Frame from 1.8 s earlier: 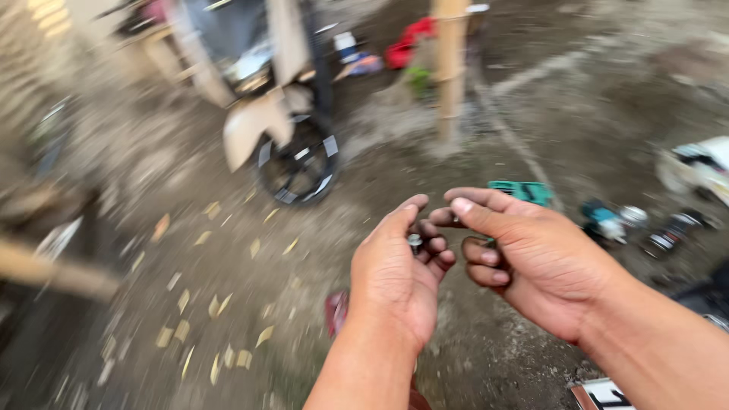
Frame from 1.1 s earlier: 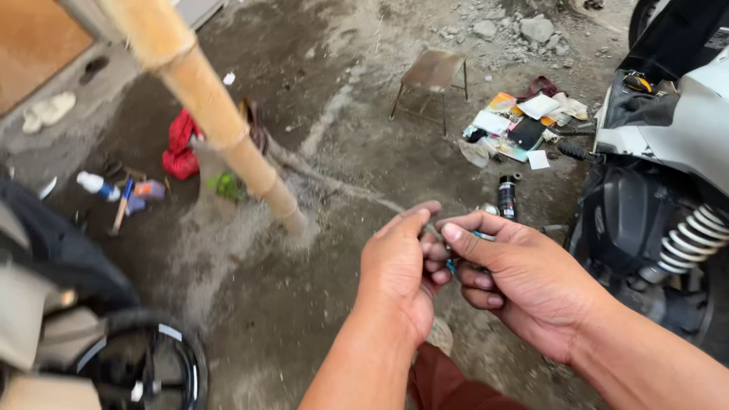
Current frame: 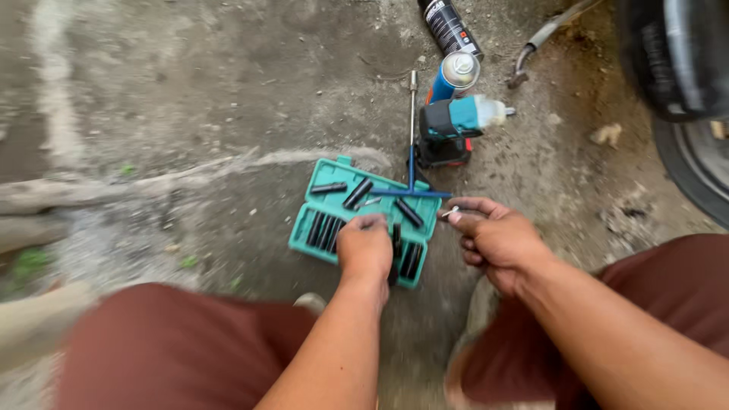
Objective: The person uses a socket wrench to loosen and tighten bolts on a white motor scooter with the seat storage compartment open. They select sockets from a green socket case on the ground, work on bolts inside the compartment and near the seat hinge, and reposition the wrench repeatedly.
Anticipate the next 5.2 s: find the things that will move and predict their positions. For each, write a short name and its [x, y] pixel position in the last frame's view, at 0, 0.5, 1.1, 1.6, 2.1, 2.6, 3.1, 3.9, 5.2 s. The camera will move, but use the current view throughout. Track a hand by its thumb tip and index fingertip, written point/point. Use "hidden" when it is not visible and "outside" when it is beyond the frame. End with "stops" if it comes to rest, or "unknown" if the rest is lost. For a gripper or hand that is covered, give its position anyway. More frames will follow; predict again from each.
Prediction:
black deep socket: [396, 237] [391, 198] [478, 178] outside hidden hidden hidden hidden hidden
small silver screw: [445, 213] [393, 178] hidden hidden hidden hidden hidden hidden hidden
left hand: [384, 219]/[386, 214] [404, 200]/[393, 197] [492, 198]/[476, 178] outside unknown
right hand: [452, 216]/[449, 206] [417, 188]/[413, 172] [471, 228]/[461, 202] outside unknown

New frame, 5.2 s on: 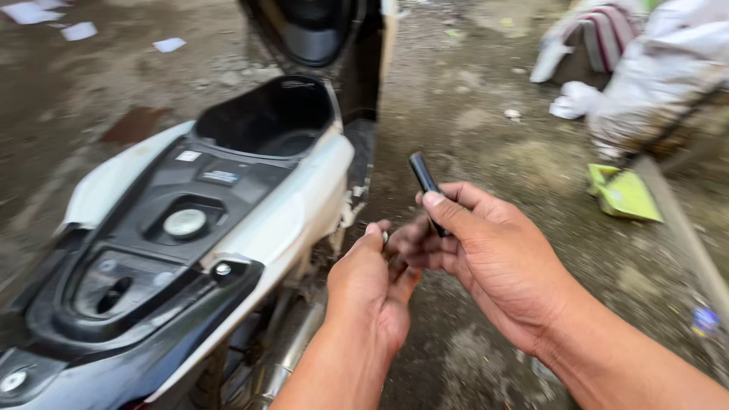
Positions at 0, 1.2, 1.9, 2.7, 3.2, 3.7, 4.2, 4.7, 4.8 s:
black deep socket: [428, 189] [305, 113] [312, 128] [319, 131] [323, 132] [319, 127] [314, 122] [315, 117] [317, 116]
left hand: [368, 231]/[387, 227] [268, 120]/[272, 116] [283, 106]/[288, 107] [285, 120]/[288, 122] [281, 123]/[284, 124] stops
right hand: [435, 197]/[420, 211] [307, 111]/[305, 117] [318, 131]/[308, 128] [318, 116]/[315, 116] [320, 133]/[323, 128] [316, 133]/[320, 123] [315, 119]/[313, 117] [308, 114]/[315, 119] [309, 113]/[315, 119]

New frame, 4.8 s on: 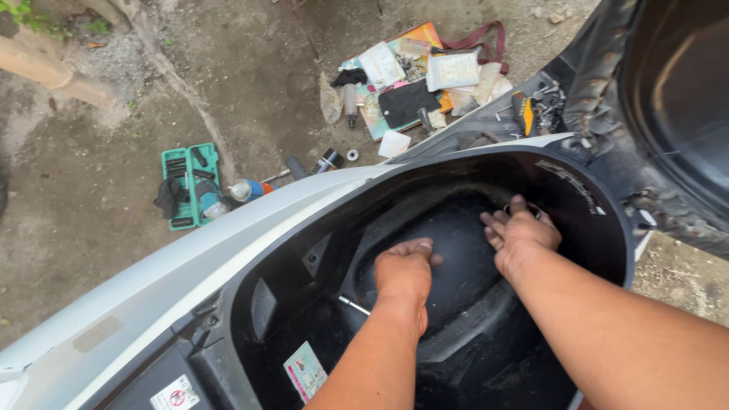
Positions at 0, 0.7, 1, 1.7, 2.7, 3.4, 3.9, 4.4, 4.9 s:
black deep socket: [524, 210] [514, 214] [510, 215] hidden [524, 214] hidden hidden [510, 214] [513, 221]
left hand: [429, 241]/[435, 244] [426, 241]/[433, 245] [419, 246]/[427, 248] [421, 244]/[426, 246] [423, 246]/[427, 245] [419, 253]/[424, 254] [413, 258]/[417, 259] stops
right hand: [513, 200]/[517, 203] [501, 206]/[505, 207] [532, 205]/[526, 205] [507, 197]/[508, 192] [510, 217]/[524, 197] [518, 194]/[511, 196] [513, 203]/[529, 209] [524, 205]/[514, 205] [498, 225]/[523, 214]

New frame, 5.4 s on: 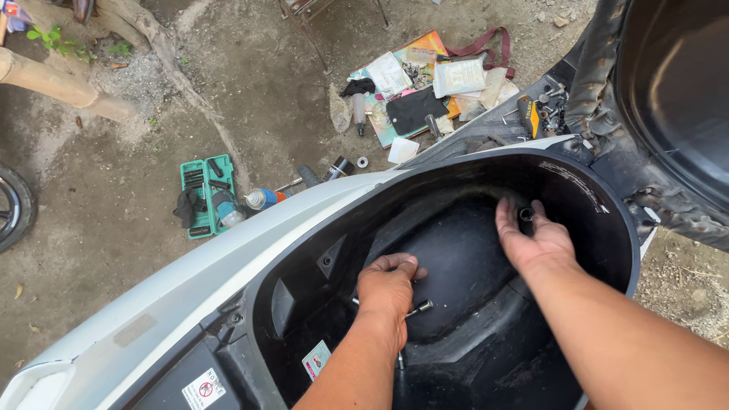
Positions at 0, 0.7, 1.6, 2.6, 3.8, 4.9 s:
left hand: [412, 258]/[416, 259] [416, 256]/[419, 259] [413, 255]/[417, 257] [403, 261]/[407, 262] [397, 250]/[406, 249] [392, 255]/[395, 246]
right hand: [537, 211]/[536, 200] [532, 218]/[513, 202] [528, 203]/[508, 210] [533, 206]/[515, 211] [543, 220]/[511, 222] [515, 205]/[513, 218]

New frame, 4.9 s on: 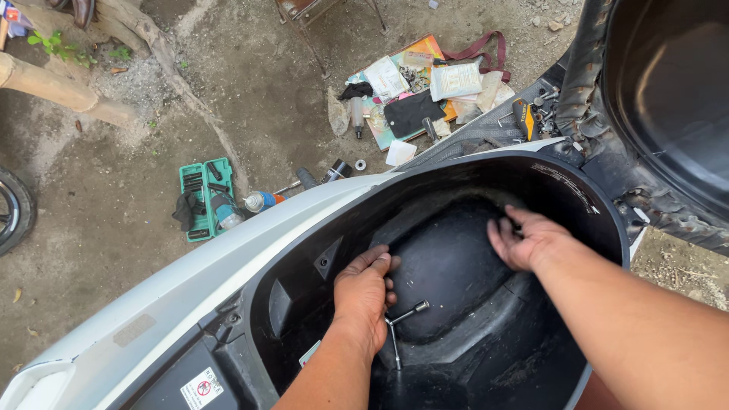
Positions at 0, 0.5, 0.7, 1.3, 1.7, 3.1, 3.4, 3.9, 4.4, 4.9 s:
black deep socket: [515, 227] [513, 228] [508, 238] [536, 202] [628, 204] [611, 199] [614, 206] [542, 238] outside outside
silver flange bolt: hidden hidden hidden hidden [496, 209] [470, 202] [437, 225] [353, 284] outside outside
left hand: [387, 256]/[390, 247] [380, 248]/[373, 237] [376, 260]/[362, 248] [455, 236]/[456, 236] [484, 216]/[481, 206] [475, 204]/[464, 198] [356, 275]/[344, 274] [335, 288]/[329, 239] outside/[343, 291] outside/[492, 377]
right hand: [509, 206]/[507, 219] [521, 222]/[507, 226] [509, 216]/[510, 225] [533, 214]/[524, 193] [573, 218]/[623, 195] [598, 220]/[618, 193] [591, 228]/[608, 204] [496, 229]/[511, 271] outside outside

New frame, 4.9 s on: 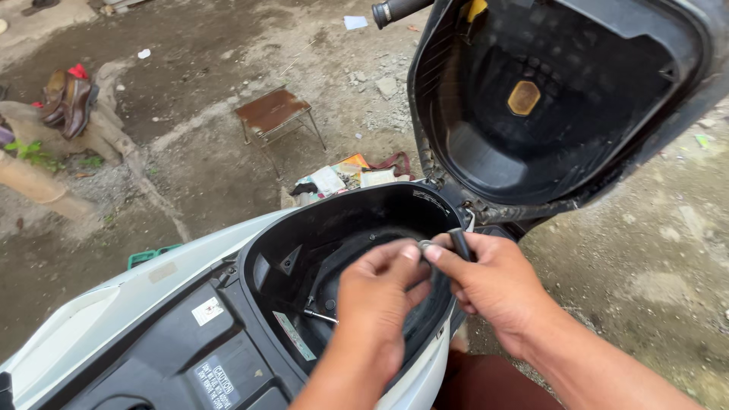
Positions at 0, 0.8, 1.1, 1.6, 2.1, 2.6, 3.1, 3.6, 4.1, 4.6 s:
black deep socket: [460, 245] [492, 241] [487, 224] [486, 229] [487, 224] stops
silver flange bolt: [425, 246] [416, 224] [414, 230] [420, 240] [417, 242] [420, 241] hidden hidden hidden hidden
left hand: [413, 250]/[418, 242] [407, 225]/[410, 220] [410, 233]/[412, 228] [418, 241]/[418, 238] [409, 237]/[412, 241] [418, 236]/[414, 235] stops
right hand: [429, 247]/[428, 257] [478, 244]/[478, 251] [465, 222]/[474, 233] [465, 240]/[486, 229] [466, 235]/[481, 223] stops

